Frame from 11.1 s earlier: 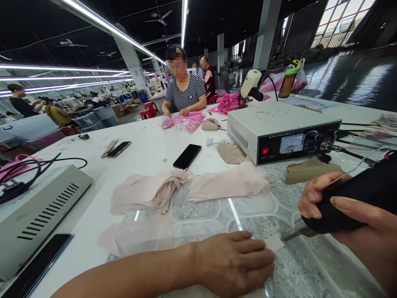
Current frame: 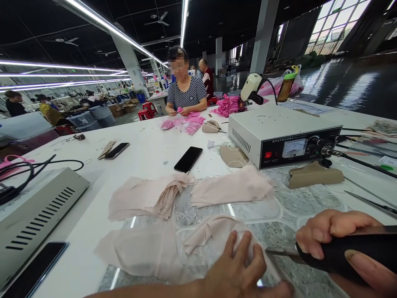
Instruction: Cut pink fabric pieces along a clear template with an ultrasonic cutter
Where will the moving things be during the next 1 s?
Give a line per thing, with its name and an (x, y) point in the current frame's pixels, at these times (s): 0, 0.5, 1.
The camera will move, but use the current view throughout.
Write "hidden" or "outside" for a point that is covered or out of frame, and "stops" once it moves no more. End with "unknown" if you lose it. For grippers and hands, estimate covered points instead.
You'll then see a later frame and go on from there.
black handheld ultrasonic cutter: (350, 254) (342, 241) (334, 228)

